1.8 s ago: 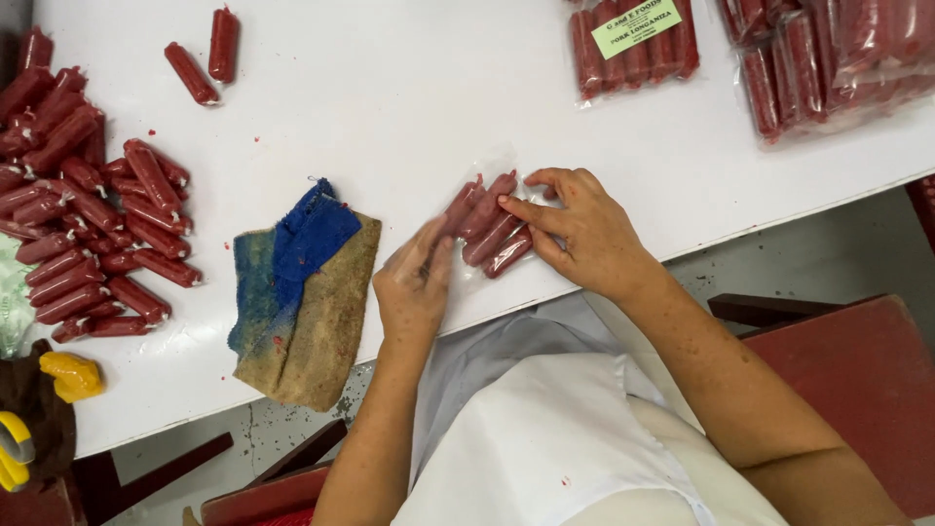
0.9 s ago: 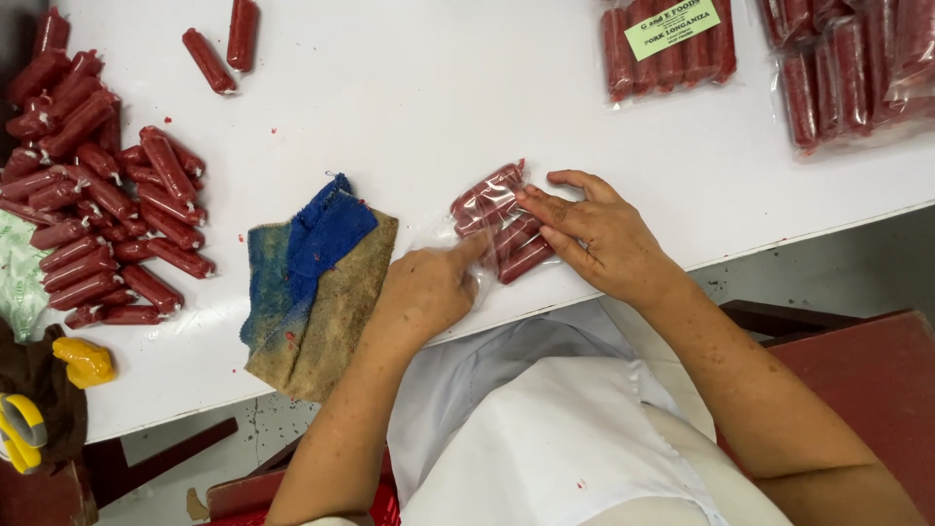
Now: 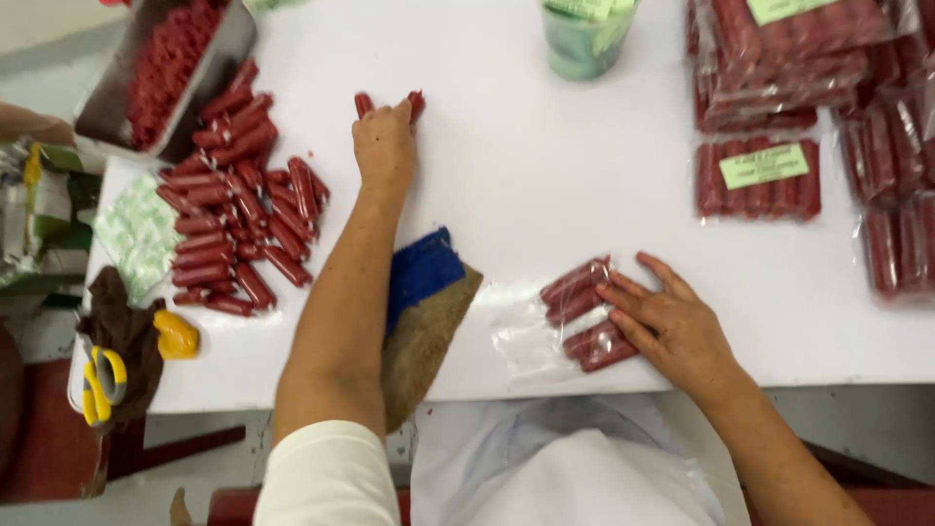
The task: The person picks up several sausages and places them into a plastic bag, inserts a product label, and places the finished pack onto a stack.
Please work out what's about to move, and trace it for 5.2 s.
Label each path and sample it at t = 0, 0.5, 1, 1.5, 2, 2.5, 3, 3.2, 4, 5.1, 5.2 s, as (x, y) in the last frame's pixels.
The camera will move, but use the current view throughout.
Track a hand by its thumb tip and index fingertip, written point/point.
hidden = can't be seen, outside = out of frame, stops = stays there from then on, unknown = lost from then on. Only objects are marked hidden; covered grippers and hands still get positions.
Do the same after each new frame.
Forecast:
clear plastic bag of sausages: (573, 319) (578, 319) (607, 321) (617, 300) (628, 317) (632, 330) (632, 337) (641, 329) (626, 343) (599, 325) (598, 326)
red sausage: (413, 107) (483, 374) (597, 327) hidden hidden hidden hidden hidden hidden hidden hidden
left hand: (402, 123)/(405, 125) (473, 381)/(459, 365) (567, 348)/(564, 334) (584, 330)/(580, 335) (535, 356)/(517, 291) (577, 400)/(561, 402) (600, 367)/(601, 338) (611, 328)/(612, 313) (548, 389)/(496, 325) (525, 326)/(462, 255) (488, 316)/(422, 258)
right hand: (619, 315)/(603, 284) (616, 310)/(606, 287) (655, 293)/(657, 245) (686, 262)/(645, 208) (587, 336)/(571, 285) (587, 346)/(578, 333) (654, 406)/(640, 387) (645, 405)/(631, 400) (640, 265)/(650, 220) (593, 373)/(618, 279) (593, 371)/(619, 279)

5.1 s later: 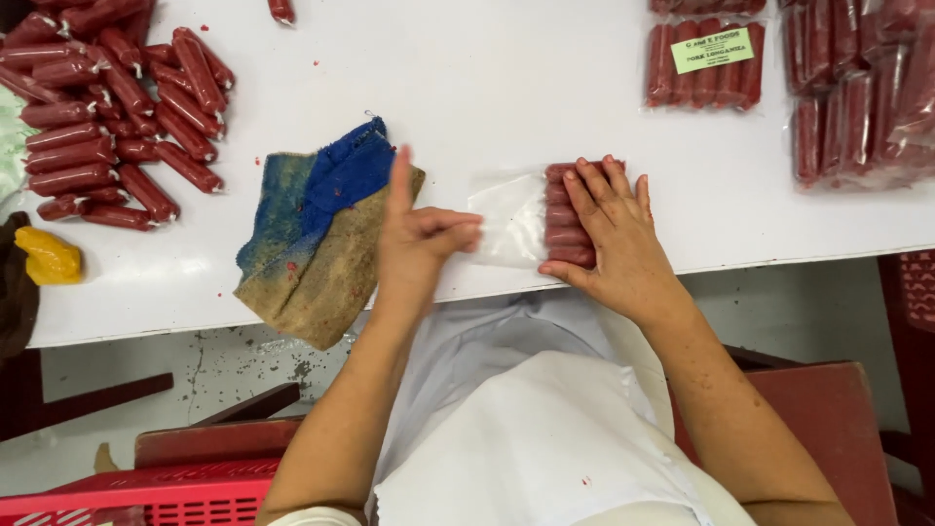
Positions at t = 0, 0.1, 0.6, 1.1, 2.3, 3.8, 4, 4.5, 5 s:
clear plastic bag of sausages: (546, 216) (546, 217) (540, 218) (517, 215) (517, 215) (580, 208) (574, 210) (571, 219) (577, 219)
green product label: hidden hidden hidden hidden (467, 164) (593, 204) (588, 206) (587, 212) (611, 230)
left hand: (469, 227)/(399, 151) (430, 219)/(352, 154) (432, 193)/(442, 186) (290, 236)/(279, 265) (458, 203)/(446, 176) (499, 193)/(522, 206) (528, 221)/(527, 228) (336, 245)/(326, 218) (408, 263)/(390, 220)
right hand: (539, 274)/(565, 176) (539, 273)/(565, 177) (545, 276)/(568, 181) (620, 37)/outside (481, 180)/(519, 67) (597, 258)/(610, 175) (594, 261)/(604, 178) (594, 184)/(585, 153) (584, 180)/(584, 167)

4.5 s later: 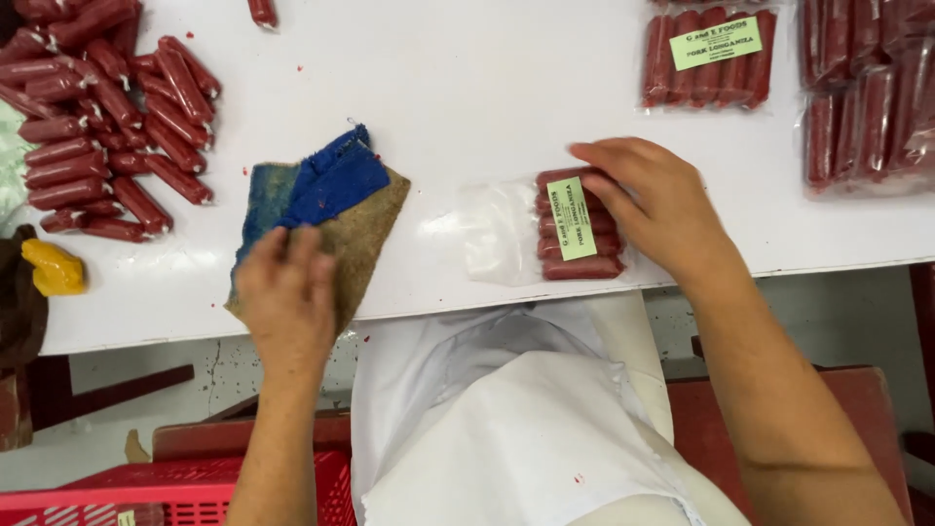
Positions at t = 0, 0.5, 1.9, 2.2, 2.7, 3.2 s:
clear plastic bag of sausages: (552, 226) (554, 229) (580, 252) (569, 241) (576, 257) (587, 228)
green product label: (571, 218) (592, 240) hidden hidden hidden hidden
left hand: (315, 253)/(304, 226) (386, 272)/(368, 228) (551, 217)/(557, 212) (308, 244)/(265, 208) (525, 269)/(528, 250) (564, 271)/(564, 222)
right hand: (578, 189)/(569, 156) (563, 187)/(565, 173) (627, 226)/(625, 234) (627, 230)/(624, 233) (640, 257)/(631, 255) (630, 206)/(693, 124)

